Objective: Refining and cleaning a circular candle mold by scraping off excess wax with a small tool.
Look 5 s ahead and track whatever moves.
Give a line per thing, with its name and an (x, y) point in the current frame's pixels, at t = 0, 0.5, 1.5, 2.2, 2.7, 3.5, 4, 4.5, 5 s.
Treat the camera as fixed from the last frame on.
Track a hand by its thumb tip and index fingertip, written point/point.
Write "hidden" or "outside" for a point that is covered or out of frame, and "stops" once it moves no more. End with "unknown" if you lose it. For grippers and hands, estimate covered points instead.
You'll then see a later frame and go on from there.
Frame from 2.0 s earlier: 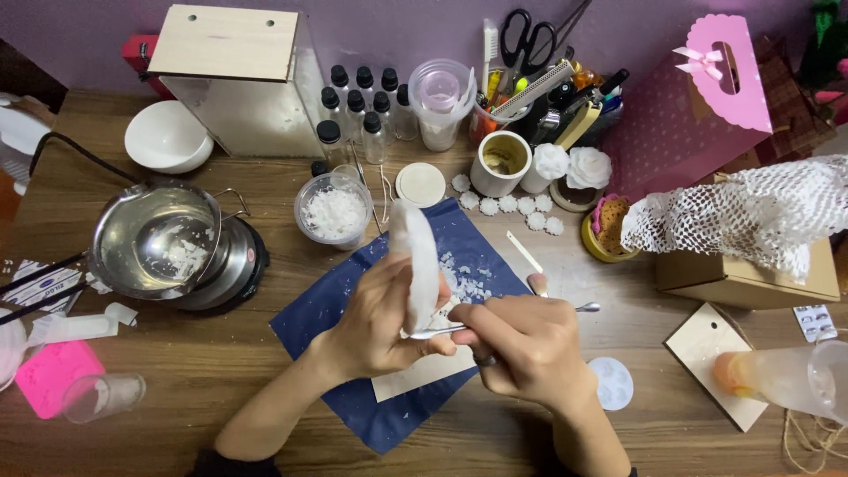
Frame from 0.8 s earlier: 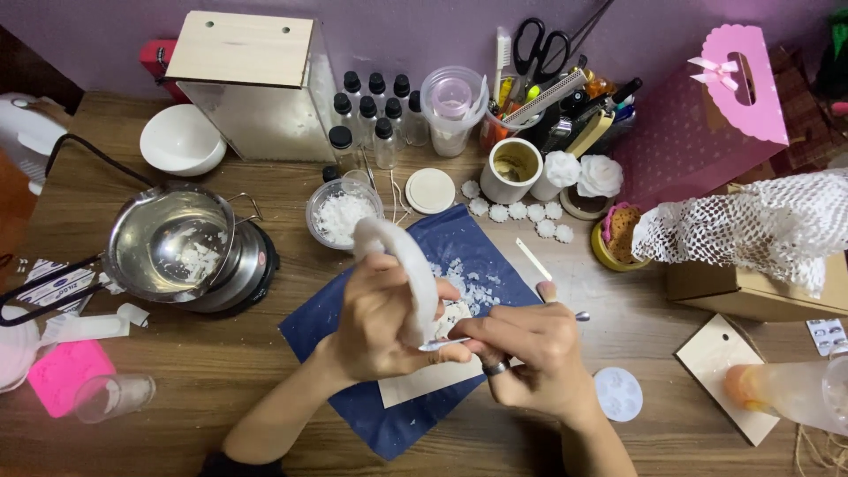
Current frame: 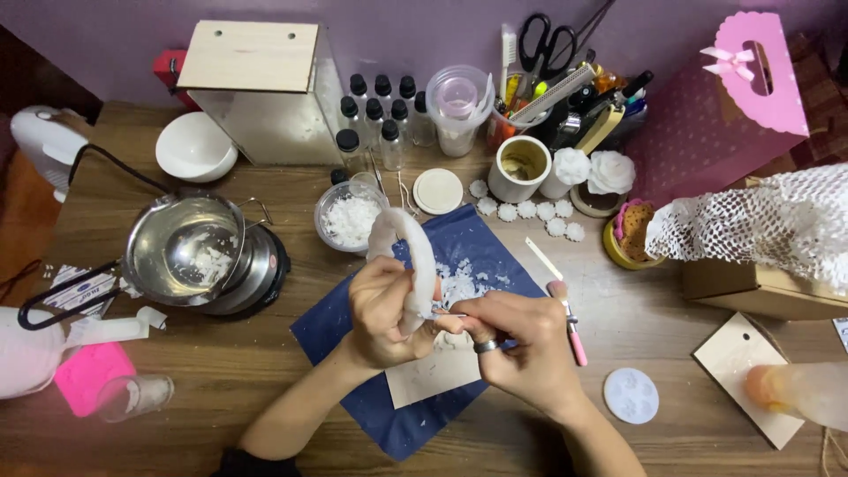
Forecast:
white wax ring: (415, 262) (400, 267) (437, 262) (437, 255) (426, 256) (427, 256) (426, 261) (428, 260) (420, 263)
thin metal scraping tool: (457, 315) (455, 303) (489, 309) (467, 309) (460, 301) stops
left hand: (455, 329)/(435, 297) (461, 296)/(424, 302) (452, 303)/(456, 286) (465, 332)/(452, 260) (463, 309)/(431, 285) (464, 298)/(435, 282) (464, 306)/(428, 296) (465, 310)/(439, 288) (446, 301)/(419, 302)
right hand: (469, 316)/(452, 320) (477, 305)/(454, 296) (499, 322)/(494, 300) (483, 307)/(477, 319) (461, 300)/(457, 309) (465, 297)/(464, 300) (466, 299)/(462, 303) (471, 303)/(466, 306) (486, 307)/(462, 296)

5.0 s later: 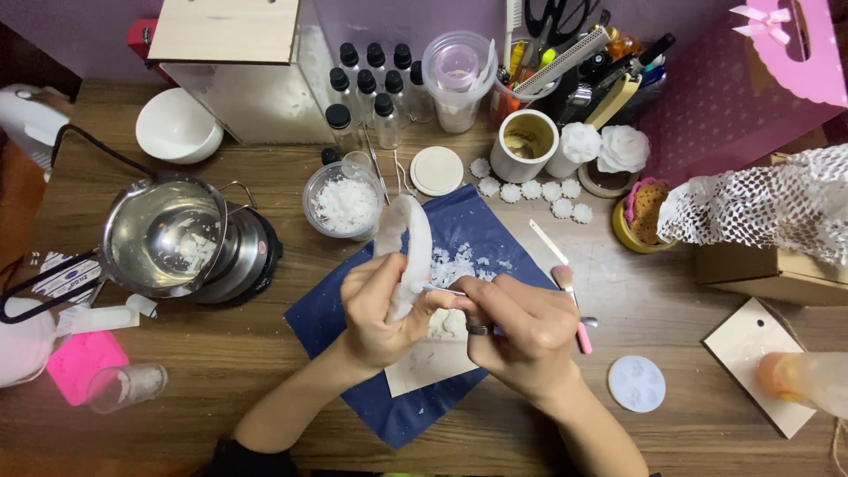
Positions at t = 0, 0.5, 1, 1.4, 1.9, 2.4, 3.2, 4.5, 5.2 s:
white wax ring: (415, 253) (428, 252) (411, 240) (398, 243) (424, 245) (421, 230) (408, 237) (401, 232) (392, 239)
thin metal scraping tool: (458, 294) (462, 304) (488, 276) (481, 286) (488, 292) (506, 287) (457, 313) (460, 305) (457, 305)
left hand: (442, 296)/(415, 295) (466, 316)/(440, 287) (459, 294)/(434, 269) (449, 290)/(433, 261) (459, 296)/(456, 268) (458, 279)/(450, 227) (470, 336)/(447, 249) (468, 311)/(441, 226) (465, 317)/(429, 264)
right hand: (487, 300)/(461, 288) (470, 303)/(467, 307) (484, 276)/(481, 276) (487, 284)/(487, 288) (506, 286)/(499, 293) (521, 291)/(521, 289) (466, 313)/(466, 316) (474, 307)/(468, 300) (468, 295)/(462, 297)

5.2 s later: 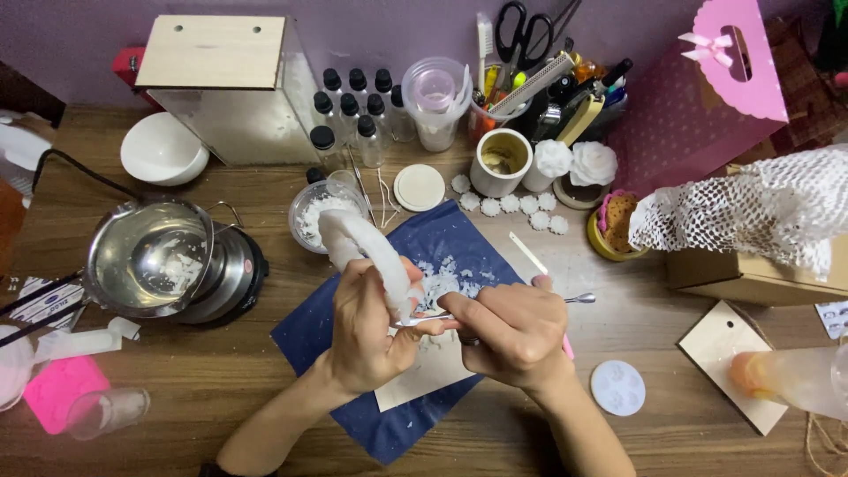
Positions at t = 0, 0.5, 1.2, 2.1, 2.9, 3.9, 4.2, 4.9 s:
white wax ring: (376, 256) (388, 255) (391, 246) (390, 260) (405, 257) (403, 249) (391, 246) (388, 271)
thin metal scraping tool: (440, 317) (439, 314) (439, 309) (463, 298) (469, 276) (449, 315) (440, 319) (438, 326)
left hand: (449, 328)/(412, 278) (449, 322)/(418, 288) (446, 327)/(426, 255) (420, 294)/(417, 292) (423, 316)/(433, 271) (448, 343)/(436, 254) (445, 334)/(422, 268) (445, 340)/(408, 292)
right hand: (450, 306)/(445, 309) (447, 306)/(447, 309) (448, 313)/(431, 303) (471, 304)/(465, 292) (476, 280)/(469, 282) (463, 319)/(452, 318) (464, 316)/(441, 315) (485, 336)/(441, 318)

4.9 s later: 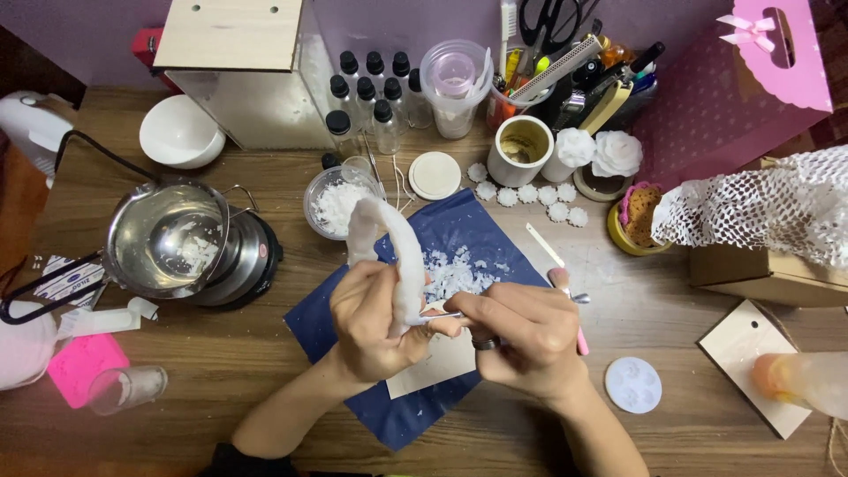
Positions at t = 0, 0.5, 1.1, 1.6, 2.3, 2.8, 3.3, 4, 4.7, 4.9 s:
white wax ring: (401, 258) (395, 227) (368, 226) (405, 229) (388, 242) (397, 251) (396, 263) (424, 257) (419, 260) (414, 257)
thin metal scraping tool: (450, 315) (451, 307) (483, 294) (465, 306) (458, 316) (452, 330) (447, 330) (448, 340) (448, 322) (444, 311)
left hand: (458, 330)/(421, 280) (457, 321)/(427, 232) (412, 264)/(414, 240) (446, 312)/(440, 241) (464, 332)/(429, 264) (463, 351)/(431, 286) (442, 350)/(435, 327) (467, 361)/(448, 274) (445, 341)/(450, 290) (454, 314)/(437, 291)
right hand: (499, 328)/(454, 308) (477, 309)/(458, 300) (490, 299)/(489, 284) (476, 308)/(476, 300) (483, 311)/(467, 310) (489, 318)/(462, 311) (455, 338)/(458, 304) (460, 334)/(470, 358) (456, 314)/(451, 335) (452, 303)/(448, 322)

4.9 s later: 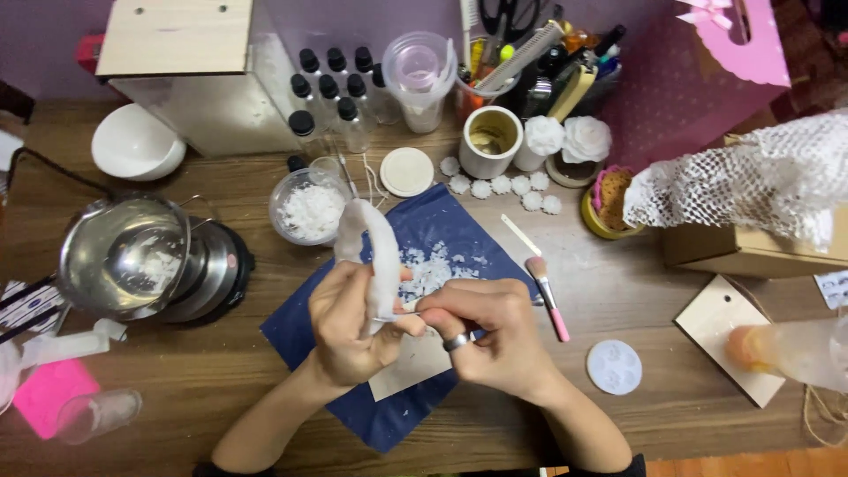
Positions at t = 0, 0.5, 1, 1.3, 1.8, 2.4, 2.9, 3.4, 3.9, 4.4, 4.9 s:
white wax ring: (380, 261) (369, 252) (344, 237) (368, 233) (382, 238) (359, 246) (385, 260) (384, 263) (366, 237) (380, 250) (393, 249)
thin metal scraping tool: (413, 314) (430, 290) (438, 271) (454, 272) (430, 308) (422, 322) (423, 328) (424, 310) (419, 315) (426, 313) (420, 292)
left hand: (423, 317)/(407, 293) (429, 305)/(403, 271) (413, 276)/(385, 230) (430, 285)/(402, 228) (435, 322)/(404, 210) (427, 347)/(395, 238) (398, 354)/(405, 285) (421, 323)/(404, 288) (430, 328)/(399, 229) (428, 322)/(401, 297) (428, 301)/(416, 278)
right hand: (420, 307)/(419, 325) (423, 285)/(415, 295) (461, 270)/(448, 271) (467, 272)/(459, 271) (438, 303)/(427, 314) (441, 319)/(424, 321) (445, 329)/(428, 328) (437, 308)/(422, 310) (417, 311)/(416, 327) (443, 312)/(426, 320) (428, 293)/(422, 298)

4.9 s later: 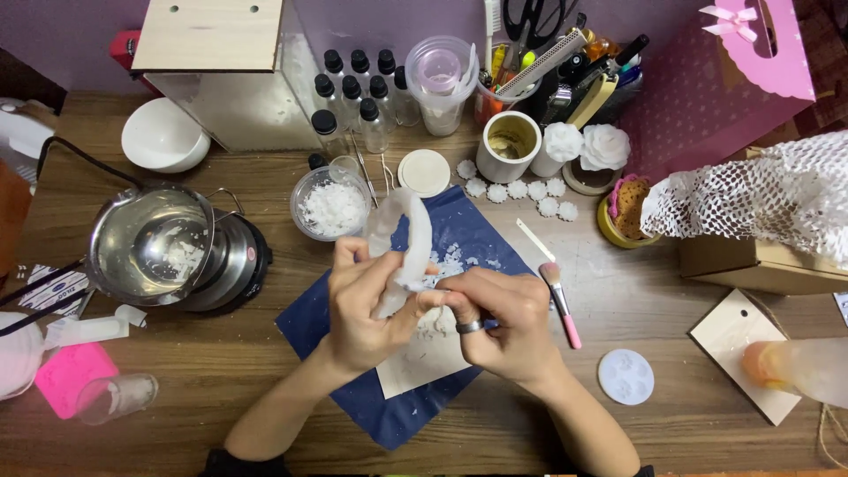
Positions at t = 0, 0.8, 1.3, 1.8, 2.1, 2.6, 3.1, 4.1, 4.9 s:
white wax ring: (412, 246) (401, 242) (401, 249) (389, 239) (386, 243) (398, 243) (400, 246) (398, 268) (378, 268)
thin metal scraping tool: (437, 290) (440, 310) (440, 295) (460, 257) (471, 282) (492, 286) (489, 281) (454, 335) (452, 340)
left hand: (445, 299)/(433, 276) (459, 345)/(422, 261) (444, 306)/(414, 266) (435, 273)/(408, 253) (412, 289)/(397, 267) (418, 294)/(412, 259) (431, 297)/(421, 266) (439, 354)/(421, 273) (454, 363)/(417, 292)
right hand: (446, 290)/(439, 296) (437, 305)/(440, 323) (436, 288)/(436, 304) (470, 258)/(474, 274) (460, 284)/(486, 294) (459, 292)/(525, 310) (464, 285)/(507, 295) (458, 340)/(451, 318) (465, 332)/(457, 319)

